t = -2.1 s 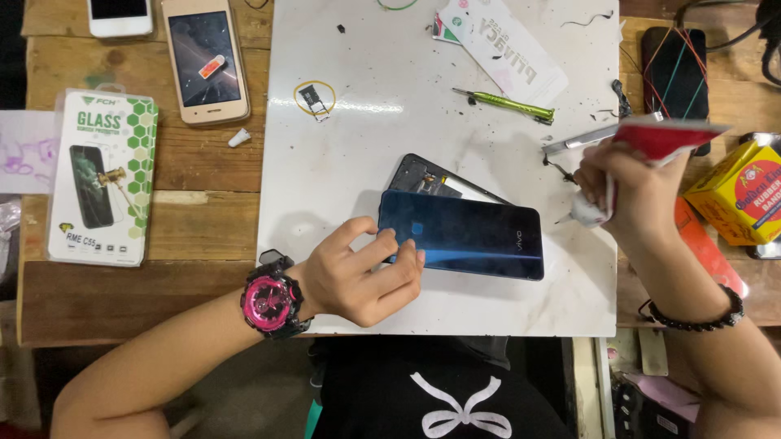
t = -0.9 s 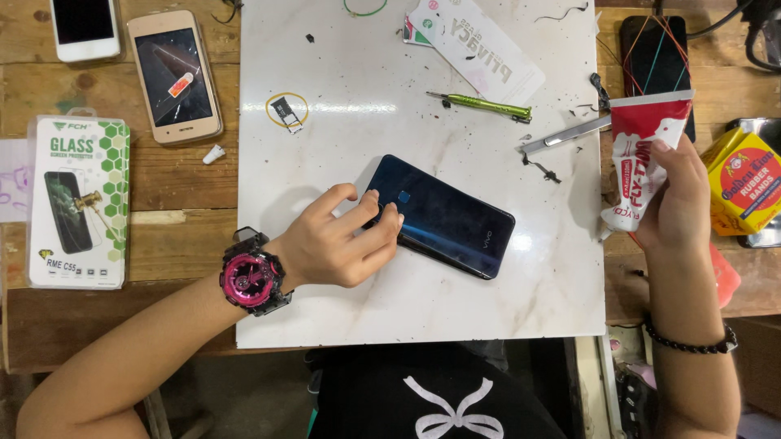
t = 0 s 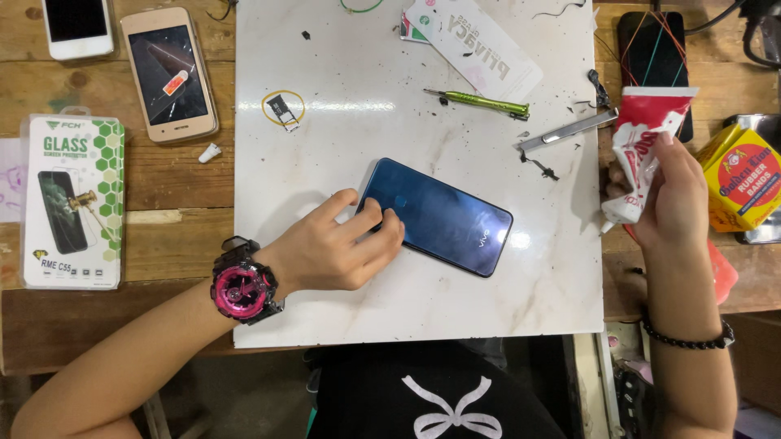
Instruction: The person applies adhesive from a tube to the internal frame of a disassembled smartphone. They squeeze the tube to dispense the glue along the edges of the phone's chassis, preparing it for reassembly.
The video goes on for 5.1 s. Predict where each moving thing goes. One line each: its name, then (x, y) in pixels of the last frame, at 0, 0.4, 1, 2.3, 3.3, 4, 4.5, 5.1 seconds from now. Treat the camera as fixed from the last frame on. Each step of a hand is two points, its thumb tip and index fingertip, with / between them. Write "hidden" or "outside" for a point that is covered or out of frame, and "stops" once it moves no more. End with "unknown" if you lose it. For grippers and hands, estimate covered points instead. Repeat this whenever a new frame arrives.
blue Vivo smartphone body: (437, 218) (436, 219) (439, 209) (431, 240) (430, 270) (448, 215) (455, 237) (443, 228)
blue phone back cover: (437, 216) (432, 220) (435, 216) (434, 232) (446, 242) hidden hidden hidden
red and white glue tube: (644, 149) (681, 127) (633, 115) (647, 143) stops
silver utility knife: (569, 130) (569, 130) (580, 133) (606, 158) stops
left hand: (391, 233)/(389, 223) (413, 261)/(426, 168) (412, 248)/(421, 182) (412, 271)/(424, 188) (442, 220)/(418, 225) (474, 226)/(507, 197) (485, 255)/(510, 206) (478, 244)/(486, 238)
right hand: (664, 137)/(636, 136) (696, 121)/(673, 130) (653, 113)/(668, 94) (460, 270)/(480, 203) (497, 257)/(489, 243) (565, 144)/(582, 105) (513, 209)/(514, 172) (468, 204)/(473, 183)

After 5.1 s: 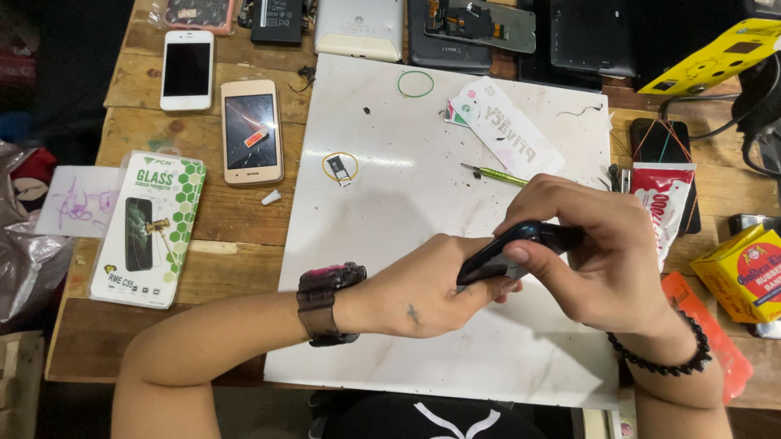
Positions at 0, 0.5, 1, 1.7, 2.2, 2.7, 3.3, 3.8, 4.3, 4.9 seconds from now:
blue Vivo smartphone body: (512, 249) (508, 244) (493, 258) (517, 235) (461, 182) (430, 202) (474, 238) (481, 260) (457, 264) (437, 249)
left hand: (511, 286)/(515, 284) (488, 285)/(489, 289) (500, 286)/(487, 292) (452, 296)/(502, 226) (459, 203)/(460, 190) (464, 183)/(476, 154) (488, 260)/(499, 226) (487, 266)/(504, 247) (465, 275)/(491, 251) (462, 266)/(499, 220)
right hand: (507, 250)/(512, 233) (476, 265)/(488, 216) (517, 219)/(529, 223) (588, 206)/(602, 203) (549, 205)/(543, 166) (485, 228)/(485, 213) (510, 252)/(515, 225) (505, 263)/(511, 236) (482, 268)/(492, 244) (481, 248)/(480, 250)

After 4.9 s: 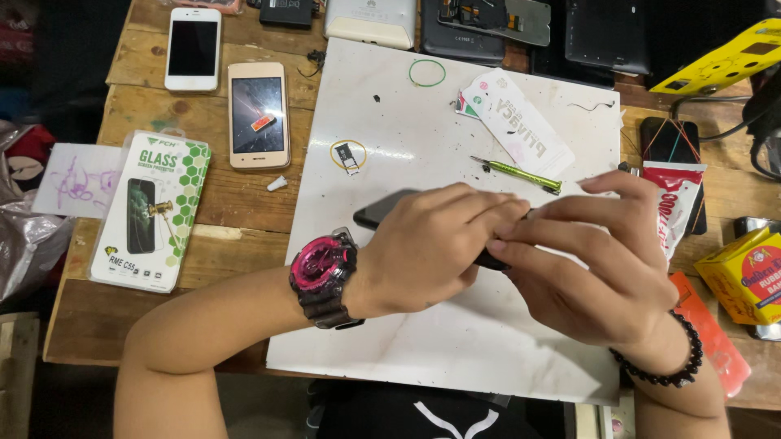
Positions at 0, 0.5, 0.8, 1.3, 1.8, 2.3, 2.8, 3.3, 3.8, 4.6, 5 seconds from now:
blue Vivo smartphone body: (451, 238) (517, 207) (498, 218) (517, 238) (523, 241) (527, 181) (445, 130) (476, 156) (459, 146) (432, 123) (471, 165)
left hand: (474, 257)/(516, 210) (466, 221)/(486, 176) (463, 230)/(463, 211) (496, 259)/(455, 253) (498, 254)/(465, 255) (484, 246)/(501, 198) (477, 178)/(499, 147) (495, 217)/(501, 196) (481, 199)/(483, 173) (460, 174)/(469, 144) (489, 210)/(496, 181)
right hand: (499, 238)/(500, 239) (566, 221)/(609, 208) (510, 224)/(523, 211) (510, 247)/(527, 220) (516, 242)/(527, 224) (691, 178)/(641, 192) (538, 229)/(518, 196) (531, 219)/(544, 245) (499, 307)/(503, 210) (498, 266)/(520, 239) (476, 312)/(529, 187)

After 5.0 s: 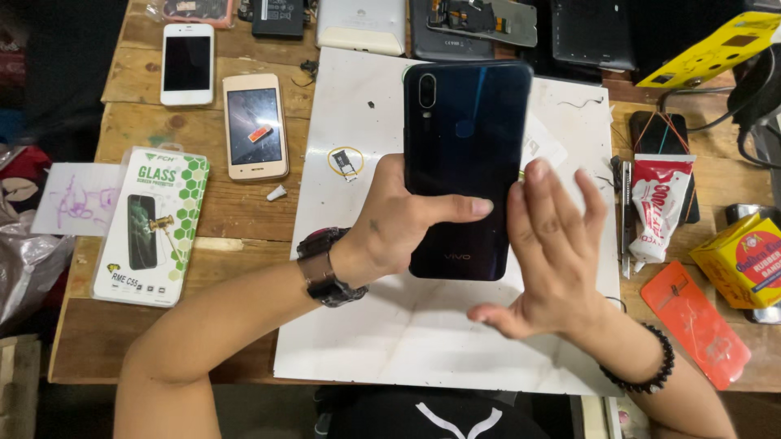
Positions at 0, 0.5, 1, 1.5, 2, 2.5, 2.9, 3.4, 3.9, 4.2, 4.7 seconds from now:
blue Vivo smartphone body: (461, 168) (466, 185) (457, 188) (455, 189) (482, 225) (501, 216) (493, 214) (519, 223) (517, 232) (511, 235) (498, 250)
left hand: (481, 209)/(486, 182) (476, 217)/(488, 189) (471, 212)/(477, 189) (467, 210)/(475, 188) (490, 255)/(491, 232) (498, 257)/(517, 226) (497, 247)/(526, 235) (487, 268)/(507, 250) (487, 275)/(489, 274) (495, 277)/(498, 273) (489, 278)/(509, 253)
right hand: (474, 308)/(517, 187) (487, 299)/(522, 183) (470, 338)/(485, 243) (451, 285)/(500, 172) (616, 84)/(637, 17) (561, 189)/(564, 168) (554, 220)/(558, 168) (518, 242)/(535, 179) (520, 249)/(531, 203) (498, 258)/(511, 198) (526, 229)/(527, 225)

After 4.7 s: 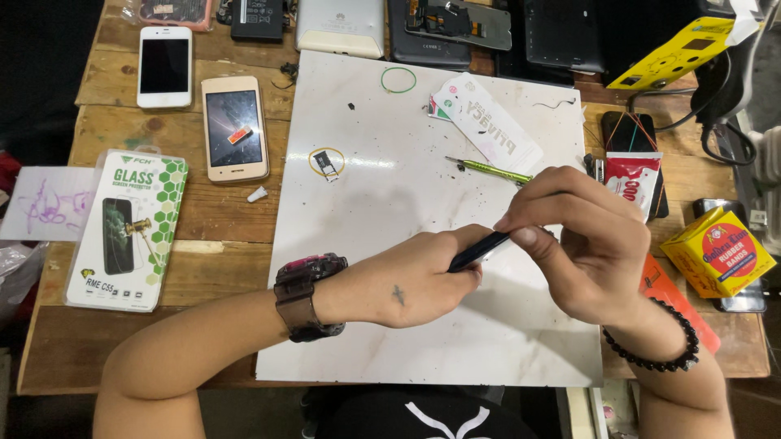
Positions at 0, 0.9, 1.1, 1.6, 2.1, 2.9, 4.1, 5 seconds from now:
blue Vivo smartphone body: (486, 246) (482, 218) (486, 203) (432, 199) (457, 193) (547, 217) (485, 245) (478, 260)
black phone screen panel: hidden (488, 215) (484, 203) hidden hidden (462, 184) (457, 218) (487, 238)
left hand: (477, 275)/(497, 250) (478, 259)/(458, 179) (482, 249)/(460, 164) (485, 252)/(445, 159) (494, 271)/(474, 174) (478, 263)/(482, 166) (466, 280)/(472, 172) (469, 285)/(498, 190)
right hand: (513, 225)/(514, 221) (521, 262)/(530, 153) (505, 250)/(521, 146) (423, 268)/(431, 184) (461, 239)/(461, 161) (560, 255)/(603, 146) (489, 286)/(508, 203) (486, 283)/(498, 220)

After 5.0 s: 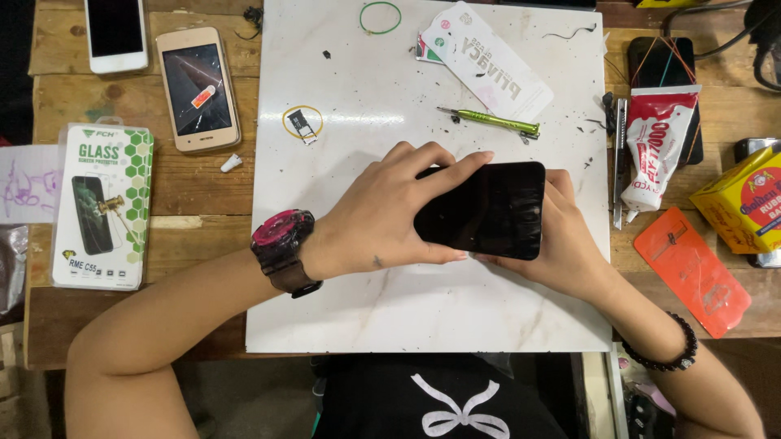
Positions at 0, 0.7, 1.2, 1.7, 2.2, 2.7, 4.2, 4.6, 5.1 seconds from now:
black phone screen panel: (476, 210) (467, 206) (457, 192) (471, 205) (473, 205) (477, 228) (470, 191) (492, 210) (474, 187)
red and white glue tube: (658, 144) (653, 141) (676, 154) (691, 119) (686, 155) (649, 134) (596, 121) (644, 103) (700, 107)
left hand: (458, 262)/(488, 153) (458, 262)/(467, 154) (449, 252)/(460, 146) (448, 250)/(464, 162) (453, 254)/(465, 162) (460, 243)/(482, 194) (454, 247)/(459, 144) (469, 251)/(490, 171) (464, 240)/(464, 151)
right hand: (482, 255)/(493, 185) (630, 150)/(699, 135) (663, 148)/(670, 146) (706, 116)/(663, 103) (731, 138)/(682, 148) (605, 137)/(589, 126) (537, 152)/(547, 121) (623, 106)/(610, 103) outside/(709, 89)

